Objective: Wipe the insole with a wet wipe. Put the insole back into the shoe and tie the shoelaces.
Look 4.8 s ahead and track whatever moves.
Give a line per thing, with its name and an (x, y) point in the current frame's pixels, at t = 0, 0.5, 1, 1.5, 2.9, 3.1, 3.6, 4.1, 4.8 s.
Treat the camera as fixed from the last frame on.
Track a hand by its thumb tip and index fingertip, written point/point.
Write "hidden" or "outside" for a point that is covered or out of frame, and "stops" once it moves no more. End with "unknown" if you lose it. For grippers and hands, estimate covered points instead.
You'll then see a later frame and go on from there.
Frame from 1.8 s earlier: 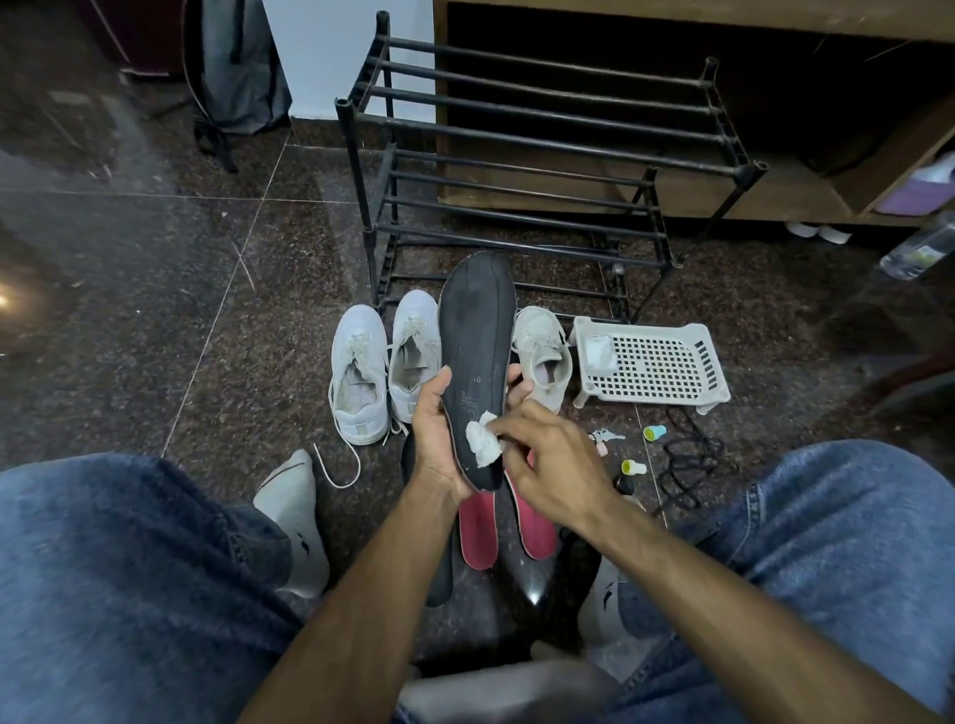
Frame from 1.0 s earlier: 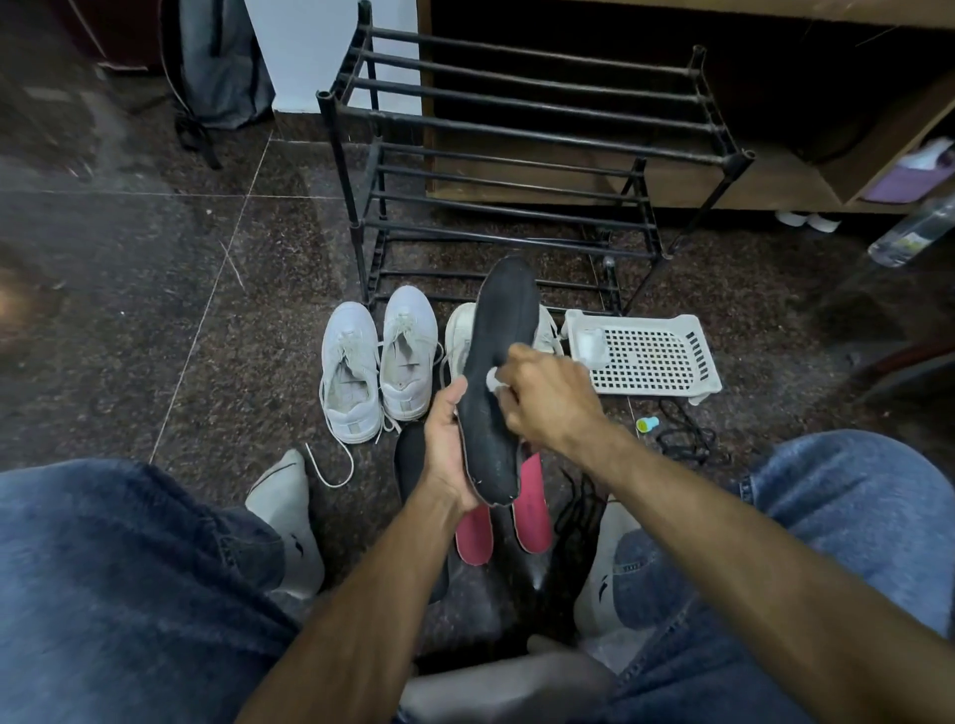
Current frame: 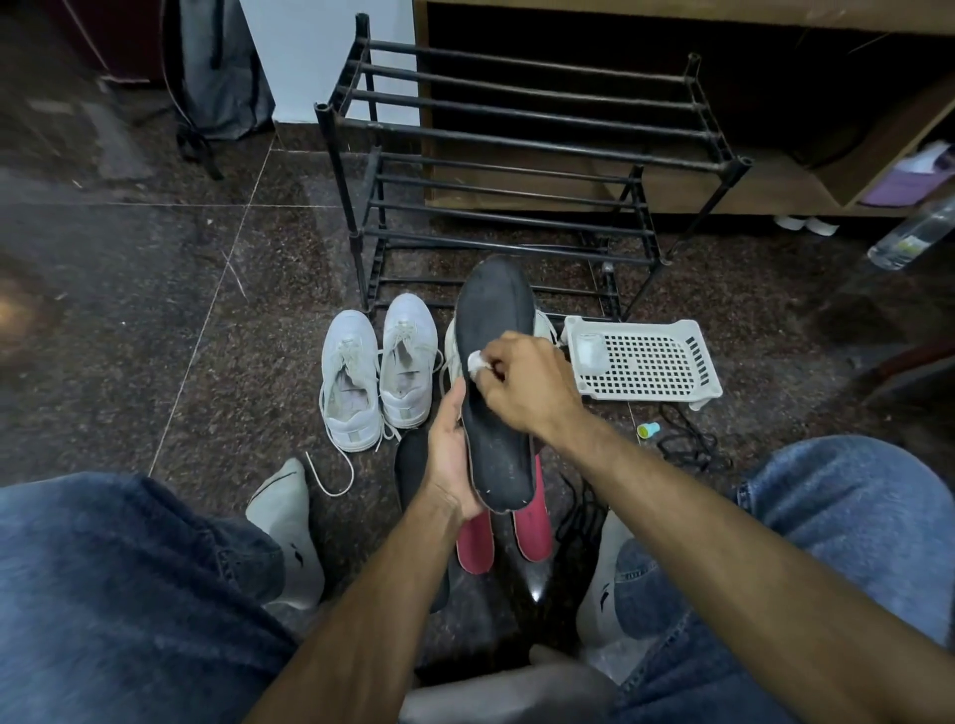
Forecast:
black insole: (494, 381) (492, 382) (503, 388) (470, 407) (426, 474) (444, 463) stops
crumpled white wet wipe: (477, 364) (491, 381) (500, 367) (497, 478) (527, 464) (569, 397) (598, 336) hidden hidden
pink insole: (533, 508) (533, 508) (533, 508) (533, 508) (533, 508) (533, 508) (533, 508) (533, 508) (525, 488)
left hand: (475, 383)/(520, 387) (473, 383)/(517, 384) (477, 389)/(522, 392) (463, 413)/(495, 416) (411, 486)/(408, 466) (463, 435)/(473, 404) (462, 421)/(482, 388) (450, 443)/(460, 415) (448, 472)/(457, 463)
right hand: (481, 365)/(484, 370) (498, 384)/(495, 375) (512, 367)/(502, 359) (505, 481)/(500, 479) (529, 469)/(524, 471) (570, 400)/(568, 400) (595, 345)/(596, 340) (560, 402)/(557, 403) (509, 505)/(548, 455)

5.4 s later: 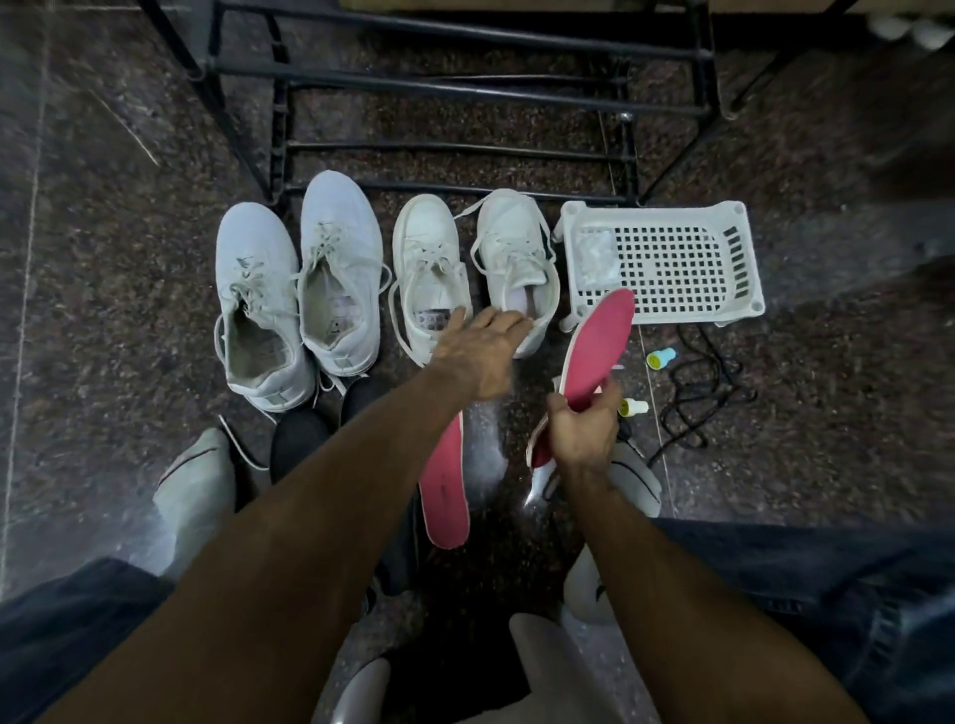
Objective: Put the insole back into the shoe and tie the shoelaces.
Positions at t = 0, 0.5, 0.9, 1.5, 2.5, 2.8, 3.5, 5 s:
pink insole: (585, 373) (573, 387) (559, 398) (559, 401) (522, 437) (515, 445) (511, 433) (513, 435)
cream lace-up sneaker: (516, 269) (507, 380) (504, 379) (501, 391) stops
left hand: (502, 376)/(528, 315) (508, 431)/(511, 407) (506, 415)/(503, 398) (509, 399)/(500, 406) (502, 407)/(496, 416) (505, 406)/(498, 414) (503, 407)/(494, 417) (507, 408)/(507, 408)
right hand: (549, 395)/(590, 379) (551, 417)/(582, 400) (533, 433)/(574, 411) (532, 421)/(579, 402) (512, 452)/(532, 452) (491, 481)/(538, 437) (495, 439)/(518, 426) (522, 504)/(511, 460)

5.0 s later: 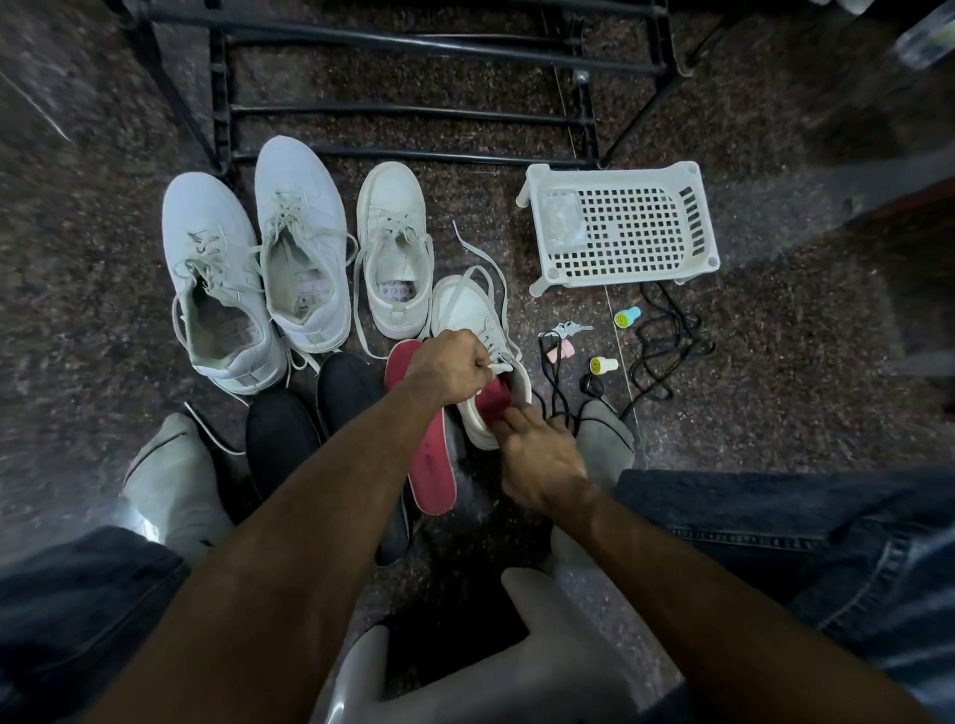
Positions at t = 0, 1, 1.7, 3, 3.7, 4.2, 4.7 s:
pink insole: (494, 399) hidden (515, 320) stops
pink insole: (427, 440) (427, 440) (477, 432) (502, 440) (475, 423) (482, 382) (458, 378)
cream lace-up sneaker: (480, 358) (497, 278) stops
cream lace-up sneaker: (394, 249) (394, 249) (396, 266) (407, 342) (406, 355) (401, 362) (401, 362)
left hand: (487, 373)/(487, 373) (401, 328)/(410, 298) (412, 354)/(428, 307) (417, 372)/(408, 371) (420, 350)/(420, 360) (485, 364)/(478, 383) (455, 362)/(442, 369)
right hand: (508, 463)/(494, 422) (501, 347)/(501, 326) (498, 445)/(503, 440) (482, 457)/(523, 404) (473, 441)/(484, 383) (451, 409)/(506, 331) (502, 419)/(502, 398)

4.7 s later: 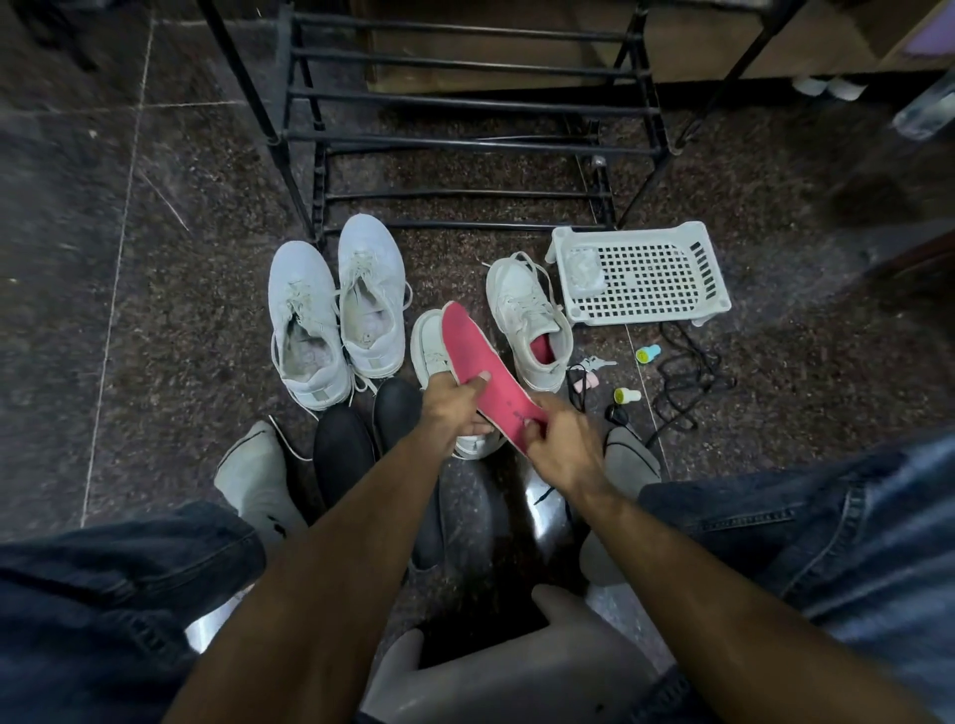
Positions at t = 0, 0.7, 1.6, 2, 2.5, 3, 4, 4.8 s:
pink insole: (489, 381) (481, 385) (513, 403) (513, 410) (491, 423) (478, 417) (484, 430) (483, 433)
cream lace-up sneaker: (445, 373) (445, 373) (454, 379) (453, 376) (460, 388) (461, 392) (459, 402) (459, 403)
left hand: (488, 374)/(478, 385) (481, 387)/(470, 392) (454, 401)/(457, 400) (462, 408)/(457, 379) (468, 390)/(459, 393) (466, 397)/(468, 400) (474, 413)/(476, 416) (474, 413)/(477, 416)
right hand: (527, 422)/(528, 407) (479, 441)/(510, 430) (524, 440)/(528, 419) (535, 446)/(533, 433) (521, 451)/(530, 432) (489, 437)/(498, 431) (470, 441)/(492, 429) (481, 440)/(484, 428)

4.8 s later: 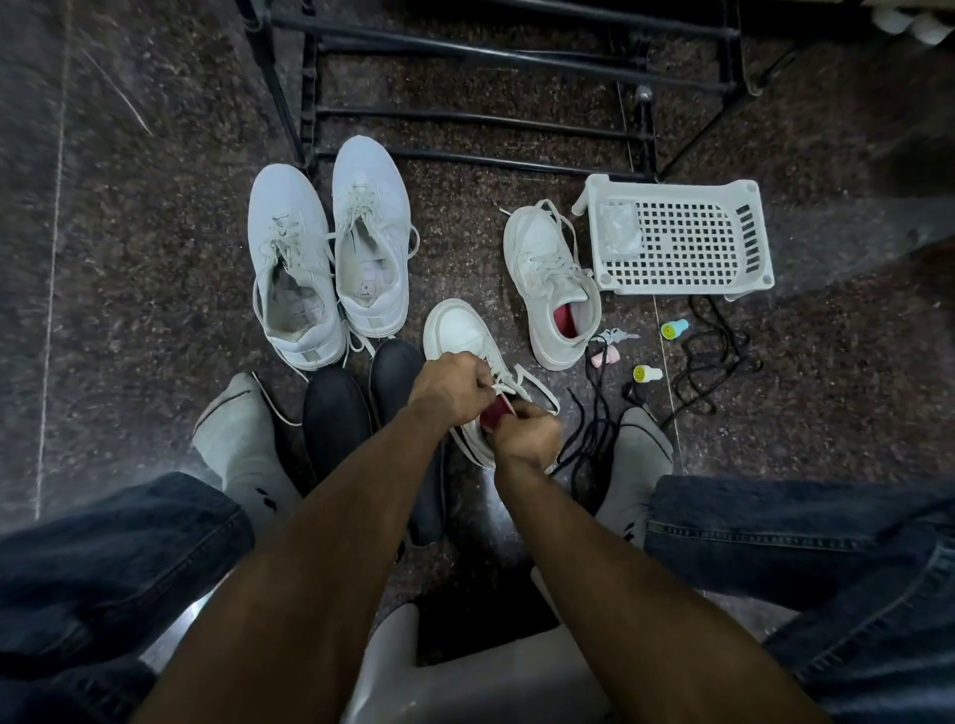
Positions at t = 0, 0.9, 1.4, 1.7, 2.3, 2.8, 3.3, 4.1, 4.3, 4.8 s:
black insole: (422, 470) (422, 470) (422, 470) (422, 470) (422, 470) (422, 470) (434, 435) (504, 457) (519, 450) (510, 407)
pink insole: (495, 412) (497, 411) (494, 409) (493, 409) (498, 359) (498, 301) stops
cream lace-up sneaker: (472, 378) (473, 379) (475, 379) (476, 380) (483, 329) (484, 264) stops
white lace-up sneaker: (372, 236) (372, 236) (372, 236) (372, 236) (372, 236) (372, 236) (371, 240) (398, 323) (397, 325) (410, 366)
left hand: (487, 388)/(490, 391) (487, 387)/(490, 390) (487, 391)/(489, 394) (486, 390)/(489, 393) (437, 376)/(434, 362) (367, 333)/(371, 301) (378, 335)/(391, 291) (444, 382)/(454, 379) (439, 387)/(449, 384) (419, 422)/(429, 412)
right hand: (493, 419)/(496, 405) (501, 463)/(492, 429) (495, 474)/(491, 427) (501, 460)/(491, 445) (502, 392)/(496, 371) (442, 416)/(448, 399) (476, 446)/(476, 441) (500, 497)/(524, 446) (502, 484)/(533, 446) (486, 410)/(519, 347)

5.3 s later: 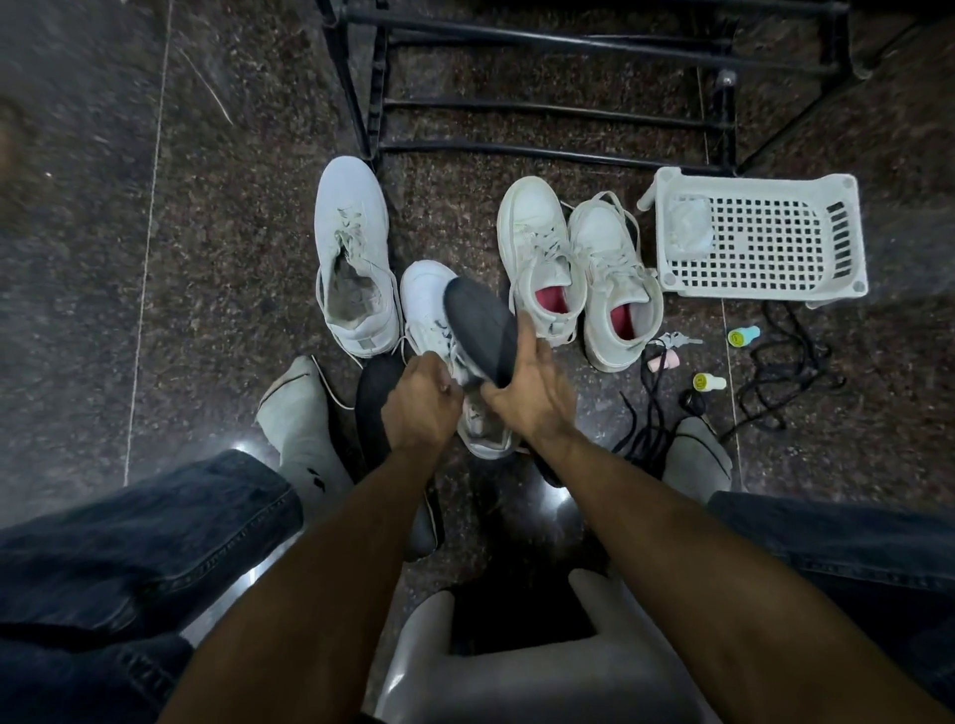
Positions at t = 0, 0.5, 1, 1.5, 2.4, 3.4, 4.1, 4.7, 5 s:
black insole: (503, 366) (520, 357) (520, 342) (545, 392) (450, 471) (461, 457) (451, 434) (455, 425) (480, 427)
white lace-up sneaker: (452, 358) (456, 352) (456, 351) (462, 360) (450, 352) (456, 364) (458, 366) (458, 371) (468, 374)
left hand: (450, 383)/(441, 384) (467, 388)/(454, 365) (461, 385)/(452, 382) (465, 353)/(452, 359) (463, 356)/(455, 362) (470, 366)/(463, 369) (473, 368)/(467, 371) (475, 374)/(468, 378) (481, 375)/(475, 378)
right hand: (481, 387)/(525, 309) (502, 379)/(548, 316) (500, 377)/(547, 316) (512, 389)/(555, 323) (470, 444)/(502, 384) (500, 464)/(527, 397) (510, 426)/(514, 389) (520, 422)/(507, 403) (517, 473)/(527, 460)

